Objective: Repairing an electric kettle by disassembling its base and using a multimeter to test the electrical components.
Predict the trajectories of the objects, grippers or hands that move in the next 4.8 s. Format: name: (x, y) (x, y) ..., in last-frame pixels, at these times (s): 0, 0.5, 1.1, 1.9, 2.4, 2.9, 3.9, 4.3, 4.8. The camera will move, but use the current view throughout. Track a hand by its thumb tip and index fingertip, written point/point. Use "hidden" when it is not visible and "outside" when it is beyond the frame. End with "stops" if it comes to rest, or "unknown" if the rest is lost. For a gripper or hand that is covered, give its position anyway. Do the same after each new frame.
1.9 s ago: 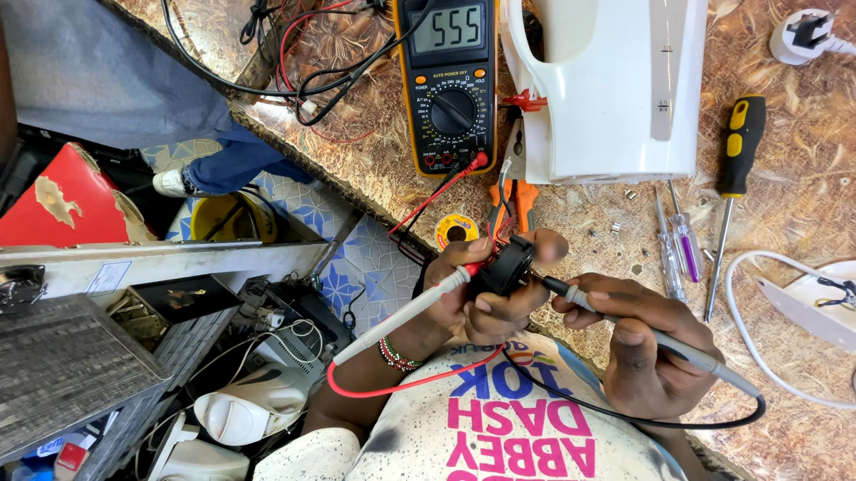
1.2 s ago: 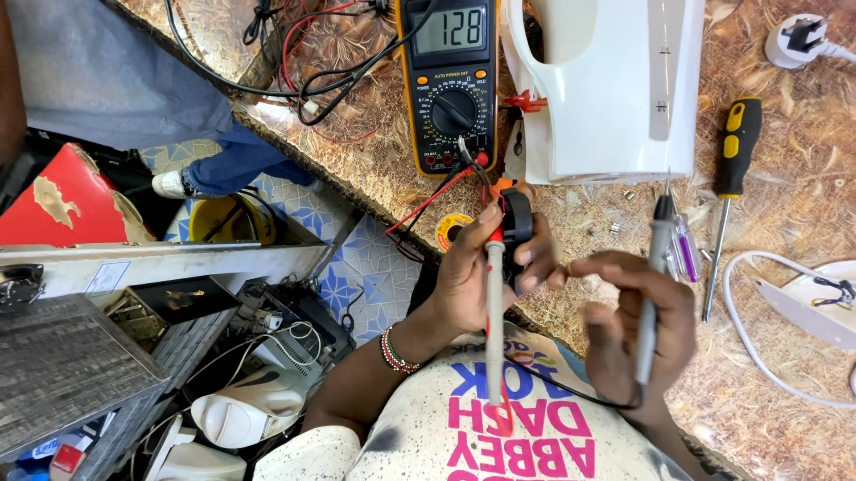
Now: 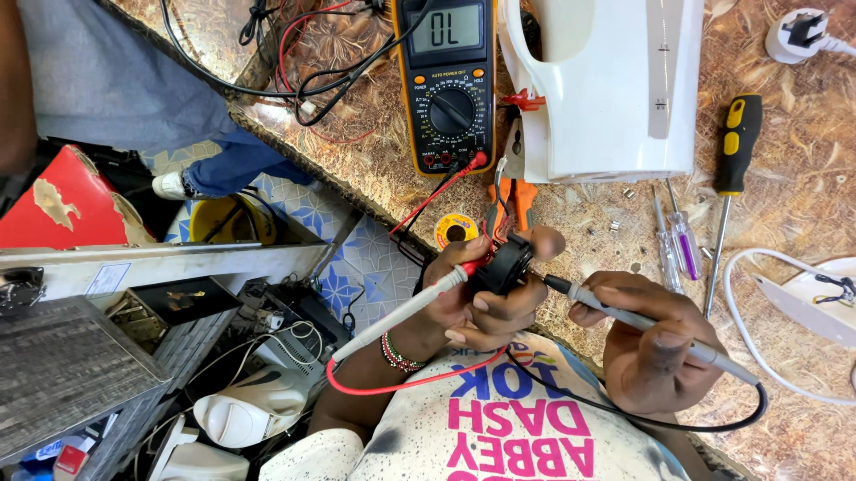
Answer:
black round kettle connector with wires: (504, 265) (502, 262) (502, 259) (534, 232) (521, 241) (525, 241) (500, 249) (499, 257) (505, 258)
red-tipped grey multimeter probe: (405, 311) (404, 311) (407, 311) (551, 341) (622, 334) (630, 330) (464, 351) (433, 354) (440, 356)
black-tipped grey multimeter probe: (649, 327) (645, 325) (644, 324) (596, 311) (651, 322) (658, 317) (627, 347) stops
left hand: (481, 243)/(536, 257) (479, 240)/(532, 251) (481, 238)/(533, 251) (529, 234)/(539, 215) (500, 210)/(529, 218) (511, 213)/(537, 215) (472, 248)/(520, 239) (471, 255)/(524, 251) (475, 256)/(529, 253)
right hand: (672, 329)/(615, 295) (655, 320)/(609, 294) (655, 319)/(607, 289) (567, 315)/(564, 302) (615, 348)/(609, 322) (625, 332)/(617, 314) (597, 333)/(595, 296) (602, 354)/(575, 309) (602, 348)/(573, 305)

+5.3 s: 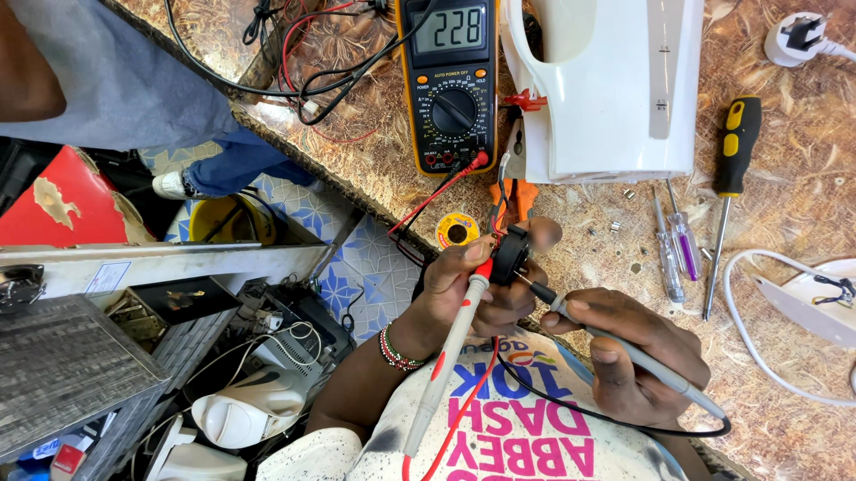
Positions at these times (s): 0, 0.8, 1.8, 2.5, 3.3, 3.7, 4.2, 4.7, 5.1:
black round kettle connector with wires: (508, 255) (517, 255) (517, 238) (541, 237) (502, 257) (510, 255) stops
red-tipped grey multimeter probe: (448, 354) (468, 362) (511, 340) (649, 320) (439, 352) (449, 351) stops
black-tipped grey multimeter probe: (626, 349) (640, 350) (665, 342) (601, 261) (649, 335) stops
left hand: (480, 252)/(534, 251) (490, 256)/(540, 252) (497, 235)/(534, 228) (553, 241)/(556, 213) (474, 258)/(525, 246) (485, 255)/(535, 248) stops
right hand: (605, 345)/(578, 304) (620, 340)/(593, 303) (653, 337)/(630, 300) (529, 285)/(594, 214) (630, 332)/(615, 299) (615, 328)/(596, 294) (618, 325)/(596, 293) (621, 333)/(601, 304) (617, 329)/(598, 301)

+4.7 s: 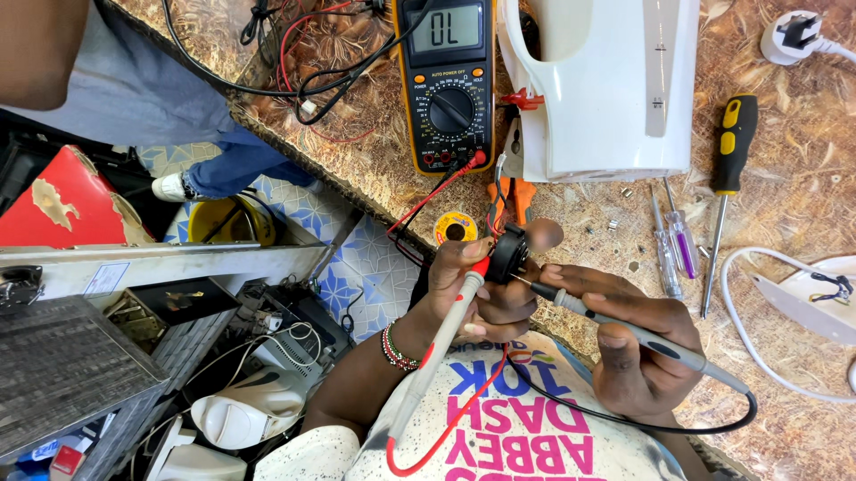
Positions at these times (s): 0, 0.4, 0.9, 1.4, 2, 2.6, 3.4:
black round kettle connector with wires: (506, 254) (506, 253) (507, 254) (507, 252) (509, 251) (509, 250) (437, 224)
red-tipped grey multimeter probe: (439, 347) (445, 347) (446, 347) (447, 347) (452, 347) (477, 349) (530, 282)
black-tipped grey multimeter probe: (638, 334) (637, 332) (637, 330) (638, 330) (640, 329) (636, 318) (578, 284)
left hand: (483, 250)/(529, 250) (485, 249)/(528, 249) (484, 249)/(530, 249) (484, 248)/(529, 249) (482, 250)/(530, 246) (489, 250)/(528, 246) (447, 228)/(463, 195)
right hand: (615, 330)/(596, 302) (612, 327)/(593, 299) (612, 324)/(595, 297) (611, 320)/(596, 295) (612, 321)/(595, 294) (613, 309)/(596, 289) (543, 302)/(528, 271)

